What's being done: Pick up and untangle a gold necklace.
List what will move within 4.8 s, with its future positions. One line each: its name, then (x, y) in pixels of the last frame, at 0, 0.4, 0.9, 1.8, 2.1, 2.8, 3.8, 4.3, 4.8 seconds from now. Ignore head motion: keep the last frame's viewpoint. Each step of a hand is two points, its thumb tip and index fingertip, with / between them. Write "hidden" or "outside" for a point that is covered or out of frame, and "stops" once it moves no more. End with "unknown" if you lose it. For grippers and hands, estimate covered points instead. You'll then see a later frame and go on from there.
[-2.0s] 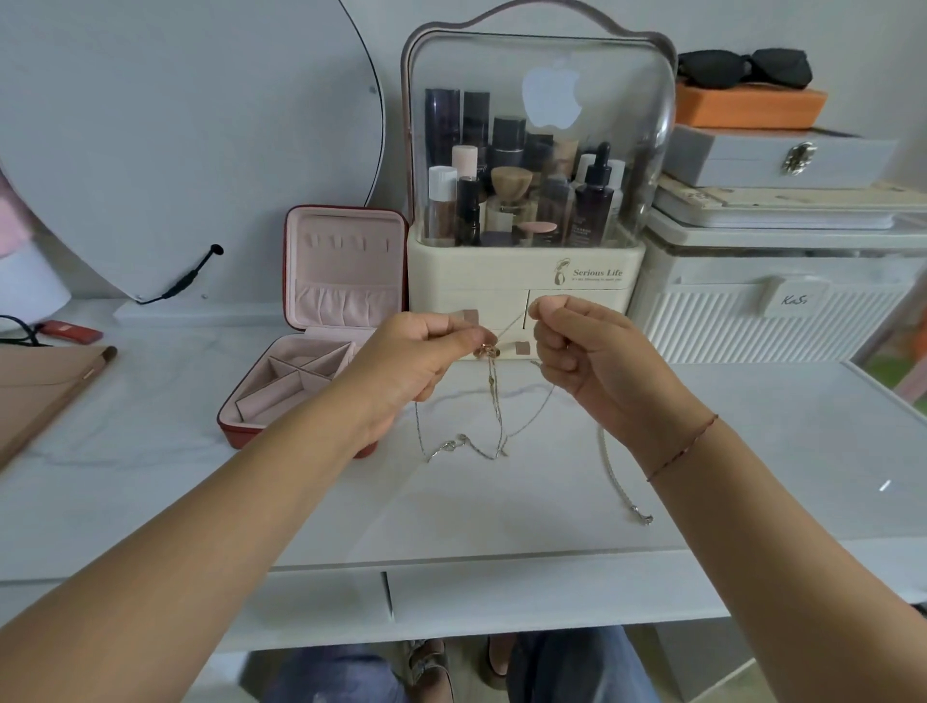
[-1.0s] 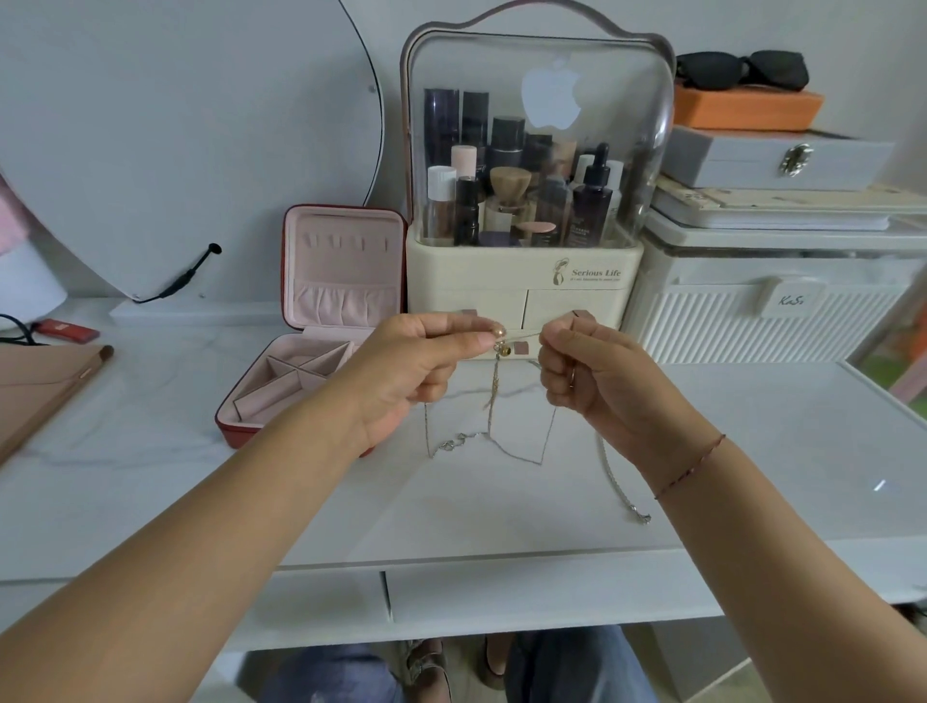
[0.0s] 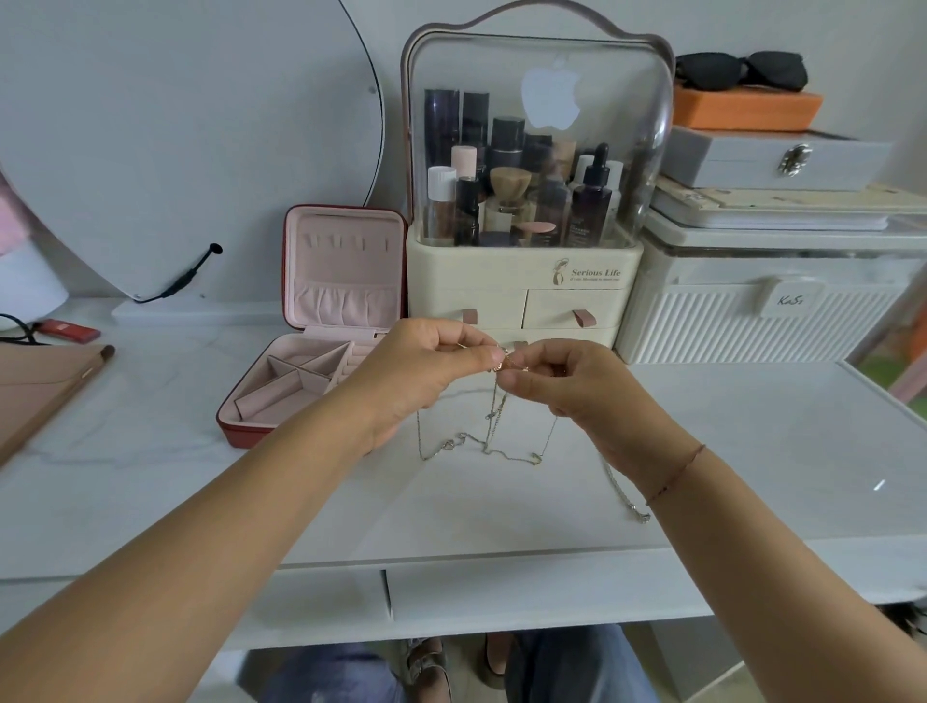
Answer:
gold necklace with ball bead: (495, 406) (518, 408) (513, 404) (513, 424) (518, 411) (464, 444) (462, 398) (440, 414) (458, 410)
rose-gold pendant necklace: (472, 438) (473, 438) (472, 438) (469, 440) (471, 435) (458, 393) (469, 262) (472, 260) (482, 175)
left hand: (499, 348)/(499, 355) (489, 349)/(486, 357) (478, 338)/(476, 346) (478, 339)/(466, 360) (463, 328)/(457, 350) (428, 297)/(436, 318) (483, 83)/(514, 71) (519, 74)/(551, 66) outside
right hand: (496, 378)/(500, 376) (511, 375)/(513, 377) (513, 380)/(512, 367) (506, 365)/(500, 414) (518, 364)/(527, 373) (533, 370)/(520, 354) (503, 413)/(485, 403) (478, 390)/(460, 369) (463, 375)/(451, 368)

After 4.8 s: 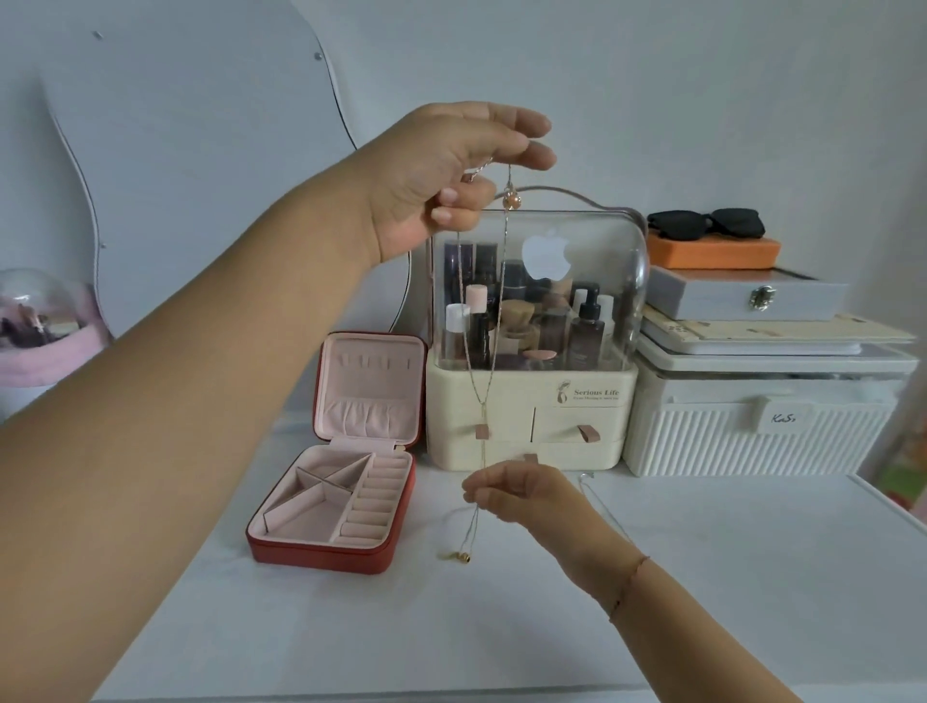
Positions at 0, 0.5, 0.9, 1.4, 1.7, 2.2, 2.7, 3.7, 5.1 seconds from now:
gold necklace with ball bead: (469, 533) (478, 551) (474, 554) (474, 554) (474, 554) (474, 554) (474, 554) (474, 554) (510, 550)
rose-gold pendant necklace: (490, 326) (473, 371) (489, 470) (535, 457) (534, 531) (529, 551) (553, 585) (539, 566) (539, 566)
left hand: (511, 156)/(537, 144) (499, 258)/(521, 256) (509, 377)/(535, 370) (494, 441)/(501, 441) (466, 468)/(472, 472) (455, 454)/(462, 459) (477, 476)/(497, 473) (449, 529)/(477, 514) (459, 465)/(470, 470)
right hand: (475, 494)/(464, 488) (499, 493)/(482, 497) (507, 432)/(507, 410) (592, 468)/(576, 462) (606, 586)/(597, 572) (602, 657)/(597, 653) (618, 657)/(600, 637) (534, 616)/(518, 581) (549, 628)/(548, 635)

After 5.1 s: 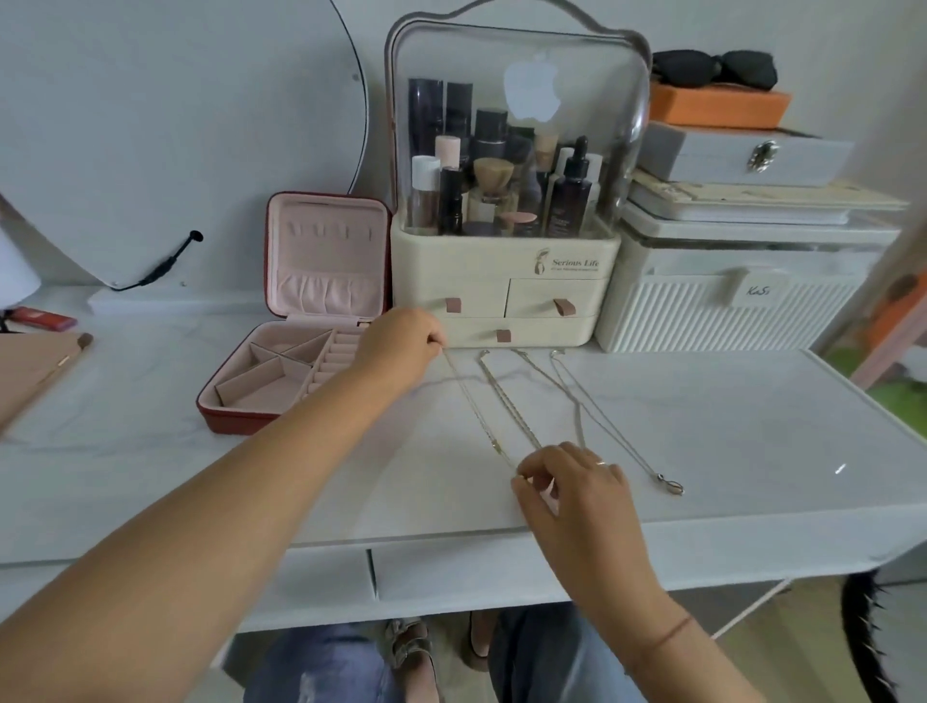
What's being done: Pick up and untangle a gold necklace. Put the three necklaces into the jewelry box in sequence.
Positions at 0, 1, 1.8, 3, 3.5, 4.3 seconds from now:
gold necklace with ball bead: (481, 417) (477, 436) (478, 439) (491, 443) (485, 446) (446, 445)
red jewelry box with pink lining: (311, 326) (311, 326) (303, 337) (328, 382) (329, 383) (317, 380)
left hand: (429, 341)/(441, 345) (462, 383)/(457, 355) (239, 358)/(254, 367) (255, 354)/(275, 343) (240, 341)/(261, 348) (447, 375)/(448, 340)
right hand: (517, 481)/(517, 486) (526, 501)/(503, 480) (364, 395)/(352, 359) (448, 374)/(466, 383) (436, 360)/(439, 360) (427, 347)/(445, 342)

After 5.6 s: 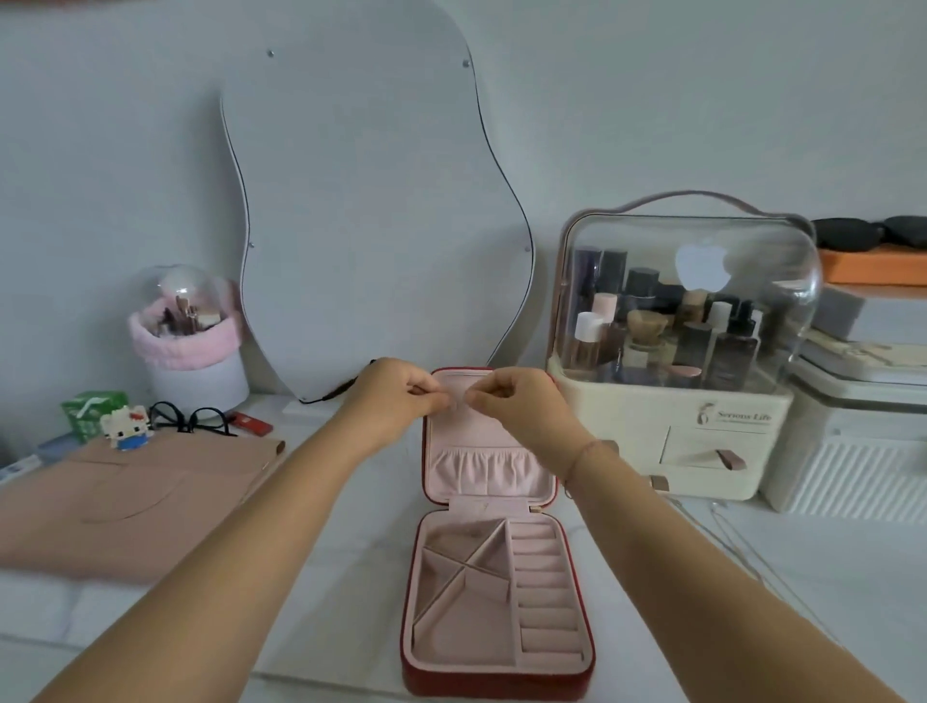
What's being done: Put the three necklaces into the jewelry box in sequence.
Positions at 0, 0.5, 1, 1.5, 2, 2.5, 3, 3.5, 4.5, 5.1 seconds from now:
gold necklace with ball bead: (458, 420) (454, 453) (457, 484) (470, 457) (478, 447) (476, 449) (487, 436) (459, 424) (450, 420) (450, 420)
rose-gold pendant necklace: (669, 580) (669, 580) (669, 580) (669, 580) (669, 580) (669, 580) (669, 580) (669, 580) (687, 586) (695, 596)
left hand: (450, 399)/(446, 397) (430, 390)/(427, 400) (436, 427)/(433, 438) (452, 463)/(453, 464) (453, 450)/(456, 463) (462, 449)/(459, 448) (448, 451)/(441, 449) (435, 425)/(455, 441) (446, 438)/(427, 418) (443, 432)/(420, 407)
right hand: (468, 394)/(468, 396) (471, 387)/(474, 392) (469, 425)/(471, 435) (482, 484)/(479, 506) (483, 406)/(472, 421) (486, 407)/(475, 420) (496, 409)/(486, 420) (474, 380)/(459, 385) (633, 516)/(662, 544) (622, 477)/(630, 503)

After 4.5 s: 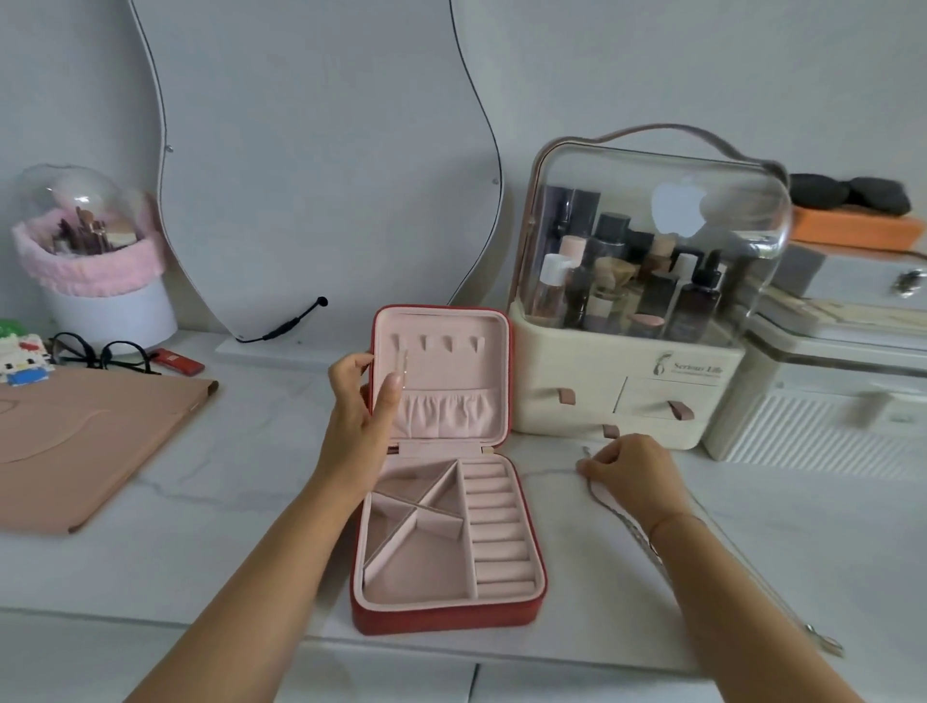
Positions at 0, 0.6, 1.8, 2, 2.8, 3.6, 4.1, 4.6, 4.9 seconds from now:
rose-gold pendant necklace: (632, 528) (642, 537) (437, 330) (424, 375) (426, 404) (443, 391) (463, 343) (432, 359) (436, 364)
left hand: (398, 379)/(378, 359) (394, 372)/(371, 347) (449, 294)/(446, 302) (432, 337)/(417, 347) (425, 367)/(413, 382) (412, 384)/(413, 393) (408, 374)/(414, 402) (414, 369)/(424, 400) (420, 384)/(411, 381)
right hand: (584, 463)/(609, 489) (577, 425)/(583, 450) (470, 290)/(477, 295) (454, 337)/(463, 344) (450, 356)/(455, 366) (450, 420)/(469, 456) (468, 298)/(451, 309) (458, 352)/(445, 367) (569, 410)/(562, 414)

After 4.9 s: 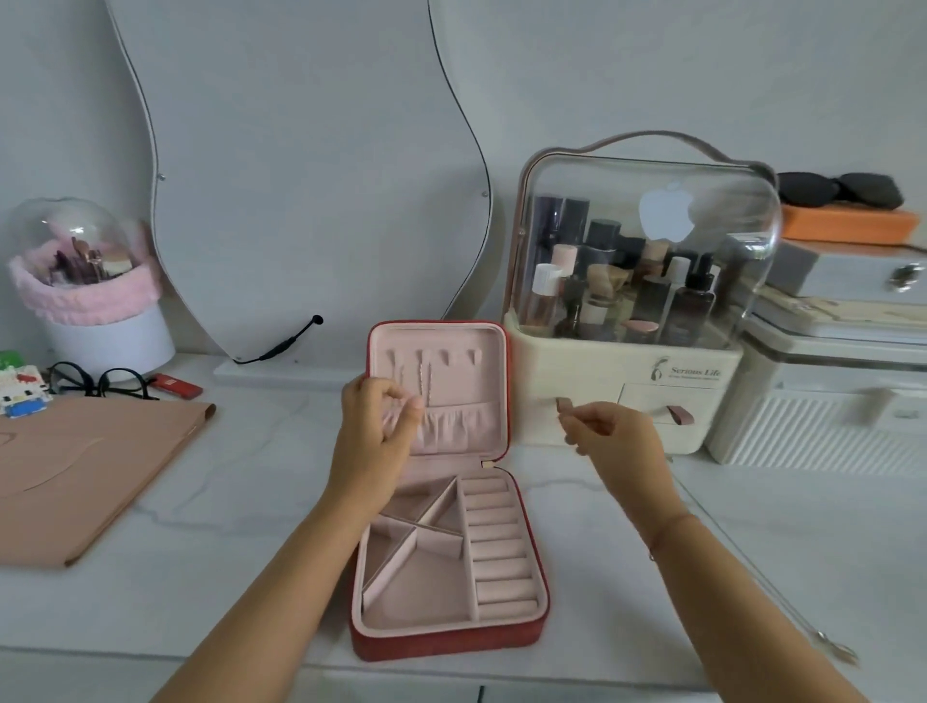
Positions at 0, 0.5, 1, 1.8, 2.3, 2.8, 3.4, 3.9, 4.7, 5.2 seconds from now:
thin silver necklace: (684, 516) (684, 516) (710, 562) (521, 501) (486, 457) (472, 411) (451, 378) (447, 384) (446, 375) (461, 408)
left hand: (414, 399)/(404, 396) (384, 389)/(356, 373) (382, 392)/(361, 375) (515, 419)/(520, 425) (468, 398)/(477, 404) (442, 367)/(450, 381) (429, 343)/(429, 356) (425, 351)/(429, 365) (441, 387)/(447, 394) (433, 379)/(438, 406)
right hand: (565, 419)/(558, 424) (651, 475)/(671, 495) (640, 470)/(661, 489) (508, 409)/(512, 398) (501, 402)/(480, 392) (490, 370)/(472, 376) (467, 335)/(474, 351) (464, 335)/(478, 351) (460, 392)/(439, 432) (464, 449)/(459, 465)

